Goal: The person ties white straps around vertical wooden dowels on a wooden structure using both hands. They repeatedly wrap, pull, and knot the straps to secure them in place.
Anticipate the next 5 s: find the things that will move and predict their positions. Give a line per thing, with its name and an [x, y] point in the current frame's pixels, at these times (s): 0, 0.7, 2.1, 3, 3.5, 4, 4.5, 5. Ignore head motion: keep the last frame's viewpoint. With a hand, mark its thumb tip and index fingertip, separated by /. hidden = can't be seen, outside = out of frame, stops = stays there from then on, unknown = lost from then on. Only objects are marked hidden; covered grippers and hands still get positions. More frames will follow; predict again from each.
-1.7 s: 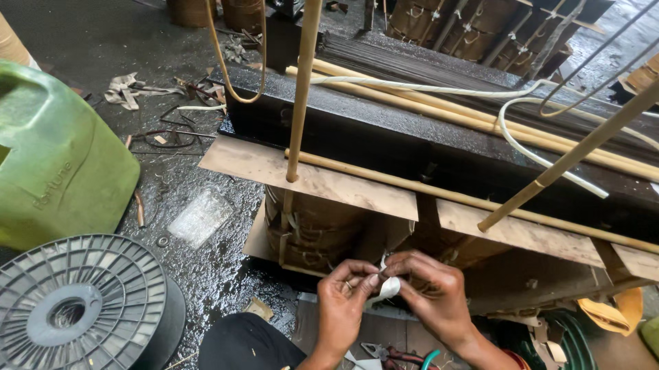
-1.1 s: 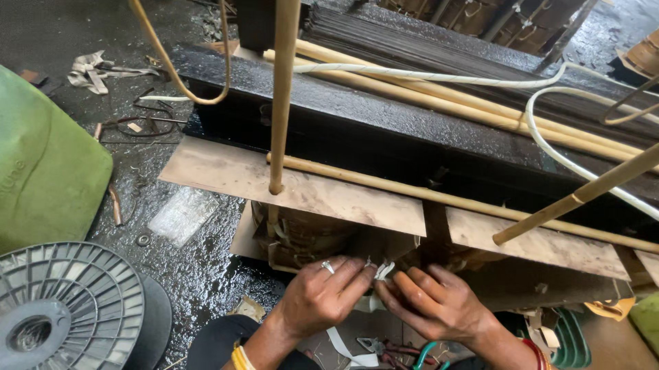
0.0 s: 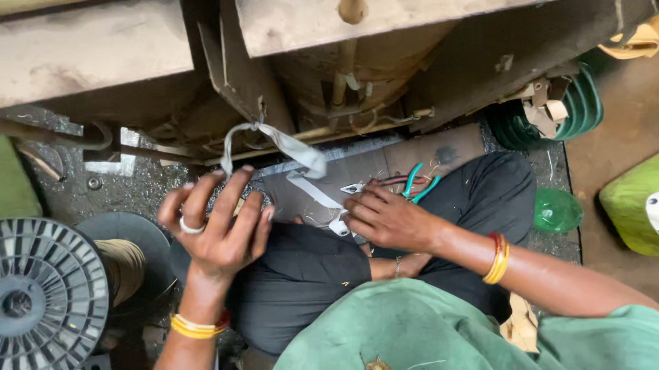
white cloth strap: [299, 152] [261, 114] [274, 201] [379, 191] [361, 94] [338, 96] [361, 106] [376, 90]
teal-handled wire cutters: hidden [376, 210] [308, 147] [372, 230] stops
left hand: [272, 197]/[258, 192] [256, 117]/[246, 120] [268, 143]/[277, 151] [301, 158]/[289, 131] [308, 115]/[308, 95] [320, 133]/[307, 111] [314, 113]/[311, 109] [325, 118]/[331, 124]
right hand: [363, 226]/[350, 214] [367, 217]/[365, 192] [306, 165]/[301, 146] [389, 104]/[390, 94] [351, 94]/[356, 82] [352, 123]/[355, 102] [358, 113]/[358, 95] [366, 83]/[367, 69]

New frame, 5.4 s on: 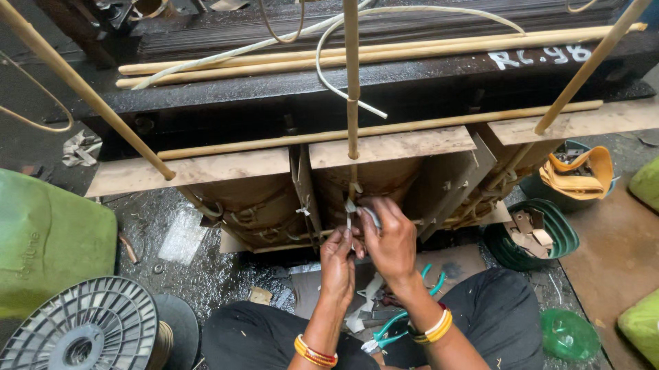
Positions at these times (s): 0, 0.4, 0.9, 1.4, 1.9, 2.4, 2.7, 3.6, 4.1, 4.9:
white cloth strap: [366, 214] [356, 224] [367, 249] [369, 221] [368, 228] [379, 207] [369, 214] [379, 237] [362, 235] [380, 254]
left hand: [350, 231]/[359, 230] [357, 239]/[364, 239] [362, 239]/[373, 230] [356, 228]/[359, 231] [369, 233]/[364, 233] [349, 239]/[353, 230] [351, 235]/[350, 234] [363, 230]/[359, 225] [350, 234]/[351, 219] [342, 239]/[339, 225]
right hand: [364, 213]/[367, 208] [367, 206]/[368, 203] [375, 245]/[375, 230] [378, 224]/[372, 231] [380, 234]/[371, 225] [401, 198]/[398, 211] [382, 214]/[382, 218] [381, 230]/[374, 225] [370, 229]/[360, 219] [385, 264]/[394, 252]

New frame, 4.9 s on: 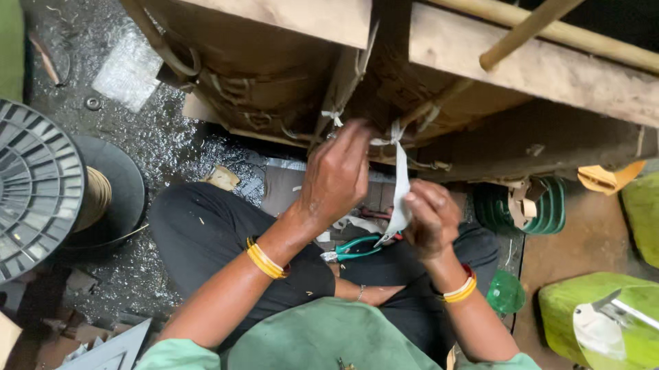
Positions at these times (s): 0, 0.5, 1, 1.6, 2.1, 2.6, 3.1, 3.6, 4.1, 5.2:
white cloth strap: [399, 190] [381, 142] [393, 133] [375, 211] [375, 217] [374, 205] [355, 204] [425, 255] [454, 261] [462, 210]
teal-handled wire cutters: [351, 250] [351, 250] [353, 261] [431, 213] [419, 166] [429, 159] [404, 166] [445, 310] stops
left hand: [359, 156]/[364, 137] [399, 136]/[380, 132] [385, 151]/[385, 139] [389, 151]/[400, 161] [395, 153]/[402, 166] [395, 147]/[393, 161] [361, 143]/[362, 157] [429, 259]/[439, 254] [421, 212]/[418, 205] [484, 139]/[481, 126]
right hand: [398, 201]/[414, 191] [354, 248]/[350, 235] [358, 257]/[349, 246] [423, 216]/[421, 196] [413, 176]/[415, 160] [432, 173]/[427, 146] [389, 179]/[398, 168] [421, 279]/[427, 239] [494, 222]/[489, 217] [510, 155]/[516, 139]

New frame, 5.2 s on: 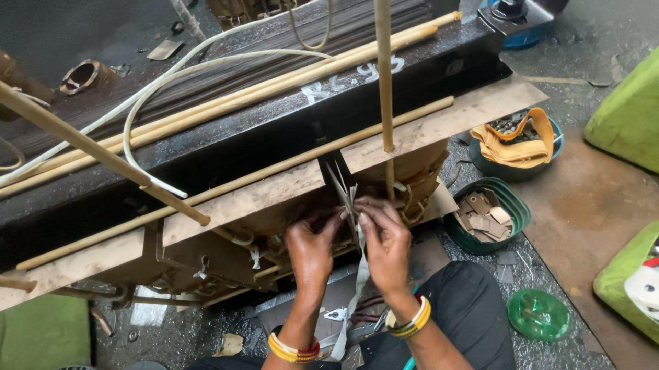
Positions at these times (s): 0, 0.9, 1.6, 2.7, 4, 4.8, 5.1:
white cloth strap: [361, 272] [363, 264] [361, 255] [361, 231] [364, 232] [341, 257] [369, 273]
left hand: [341, 215]/[336, 207] [346, 212]/[338, 214] [356, 239]/[346, 229] [354, 239]/[363, 228] [356, 244]/[357, 235] [327, 239]/[339, 263] [339, 297]/[324, 293]
right hand: [359, 215]/[354, 203] [362, 233]/[367, 198] [363, 228]/[364, 215] [387, 246]/[382, 244] [371, 231]/[364, 235] [371, 276]/[384, 260] [399, 264]/[390, 255]

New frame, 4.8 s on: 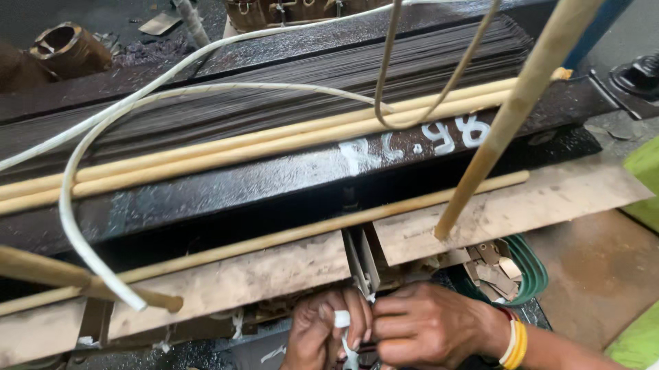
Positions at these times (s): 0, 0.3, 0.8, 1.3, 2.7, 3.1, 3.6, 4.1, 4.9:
white cloth strap: [346, 334] [374, 346] [369, 316] [382, 353] [379, 333] [379, 300] [370, 305] outside [344, 312]
teal-handled wire cutters: hidden hidden hidden hidden hidden hidden outside outside [408, 301]
left hand: [333, 312]/[342, 339] [334, 369]/[314, 357] [378, 362]/[355, 352] [359, 317]/[361, 302] [368, 347]/[370, 343] [346, 335]/[350, 329] [405, 314]/[356, 291] [373, 277]/[367, 272] [355, 296]/[361, 295]
right hand: [381, 366]/[399, 345] [414, 346]/[403, 331] [399, 325]/[396, 318] [388, 325]/[379, 315] [404, 339]/[392, 339] [415, 334]/[406, 325] outside outside [400, 321]/[390, 287]

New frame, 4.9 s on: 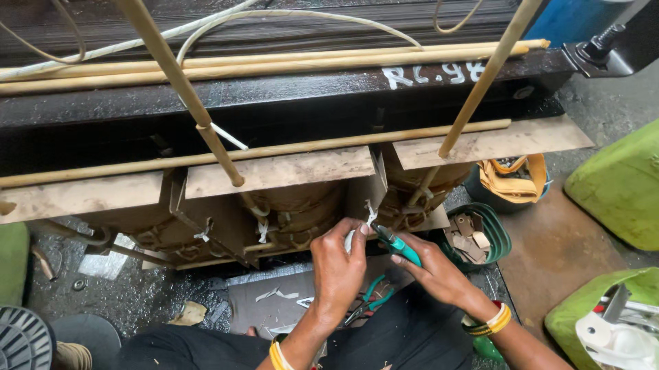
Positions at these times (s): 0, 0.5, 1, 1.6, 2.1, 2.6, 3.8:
white cloth strap: [351, 239] [361, 276] [335, 303] [355, 308] [324, 325] [372, 234] [368, 292]
teal-handled wire cutters: [399, 247] [397, 233] [389, 359] outside stops
left hand: [362, 226]/[366, 227] [366, 227]/[368, 237] [342, 301]/[347, 299] [316, 278]/[319, 268] [381, 237]/[374, 236] [374, 265]/[369, 258] [361, 248]/[357, 246]
right hand: [392, 260]/[386, 234] [391, 243]/[390, 216] outside/[395, 346] [382, 267]/[377, 262] [385, 223]/[372, 220] [382, 245]/[372, 242] [385, 236]/[379, 231]

